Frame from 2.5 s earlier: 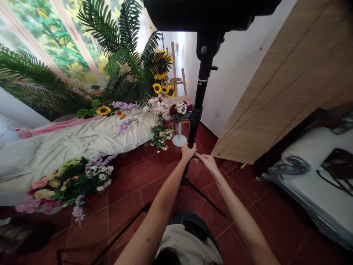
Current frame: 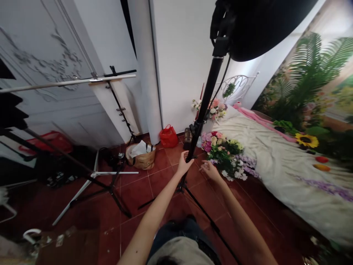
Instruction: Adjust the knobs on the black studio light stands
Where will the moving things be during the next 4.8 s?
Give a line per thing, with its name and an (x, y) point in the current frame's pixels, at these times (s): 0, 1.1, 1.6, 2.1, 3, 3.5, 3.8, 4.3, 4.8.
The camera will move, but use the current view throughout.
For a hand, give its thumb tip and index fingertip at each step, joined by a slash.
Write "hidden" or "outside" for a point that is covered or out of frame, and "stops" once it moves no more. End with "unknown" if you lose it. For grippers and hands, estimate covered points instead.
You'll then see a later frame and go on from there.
left hand: (194, 160)/(190, 153) (196, 152)/(195, 154) stops

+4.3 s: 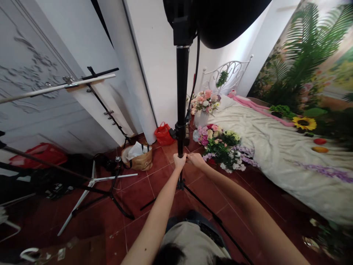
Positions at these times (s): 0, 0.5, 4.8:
black stand with dome reflector lamp: (180, 130) (180, 130) (178, 158)
left hand: (186, 154)/(184, 157) (186, 154)/(184, 158) (185, 165)/(184, 162)
right hand: (188, 160)/(187, 157) (188, 161)/(189, 149) (210, 226)/(207, 223)

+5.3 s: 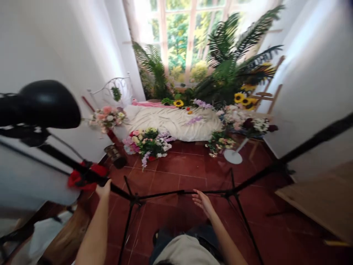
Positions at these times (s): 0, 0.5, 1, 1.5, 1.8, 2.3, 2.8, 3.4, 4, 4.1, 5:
black stand with boxy ZHEYU studio light: (319, 138) (319, 138) (315, 126) (310, 126) (313, 126) (310, 127) (310, 125) (297, 149) (299, 150) (300, 150) (295, 150)
black stand with dome reflector lamp: (91, 176) (198, 187) stops
right hand: (197, 191)/(195, 191) (293, 173)/(288, 171) (310, 164)/(312, 165) (307, 163)/(310, 164) (308, 167)/(308, 166) (327, 161)/(322, 161) unknown

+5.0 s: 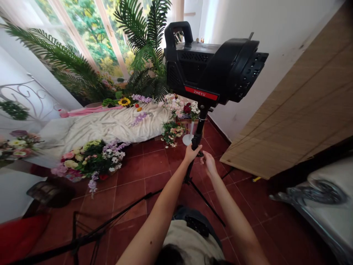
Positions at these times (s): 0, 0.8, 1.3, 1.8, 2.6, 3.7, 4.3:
black stand with boxy ZHEYU studio light: (196, 139) (197, 140) (196, 139) (196, 139) (196, 139) (192, 150) hidden
left hand: (202, 146)/(199, 148) (203, 146)/(199, 147) (203, 146)/(200, 147) (202, 146)/(199, 147) (203, 146)/(199, 146) (117, 253)/(118, 257) outside
right hand: (203, 151)/(204, 153) (205, 152)/(200, 161) (206, 153)/(200, 159) (201, 154)/(202, 155) (204, 152)/(201, 164) (201, 158)/(198, 161) (26, 255)/(46, 256)

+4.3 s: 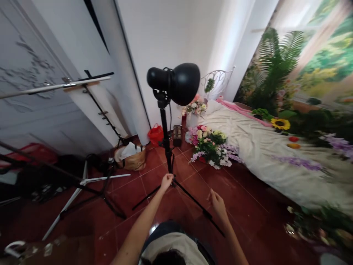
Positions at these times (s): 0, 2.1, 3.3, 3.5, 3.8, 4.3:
black stand with dome reflector lamp: (167, 146) (165, 144) (164, 138) (163, 137) (164, 132) (163, 114)
left hand: (174, 175)/(173, 176) (171, 151)/(167, 152) unknown
right hand: (212, 190)/(210, 199) (176, 152)/(173, 147) unknown

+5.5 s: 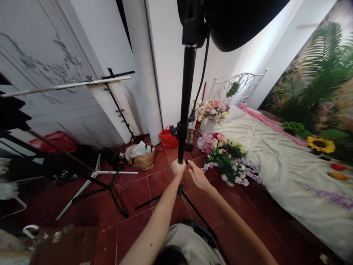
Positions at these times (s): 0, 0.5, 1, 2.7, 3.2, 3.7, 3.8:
right hand: (191, 171)/(188, 162) (191, 163)/(188, 156) (190, 163)/(186, 158) (188, 163)/(186, 161) (187, 160)/(190, 164) (185, 159)/(185, 164) (185, 165)/(184, 170)

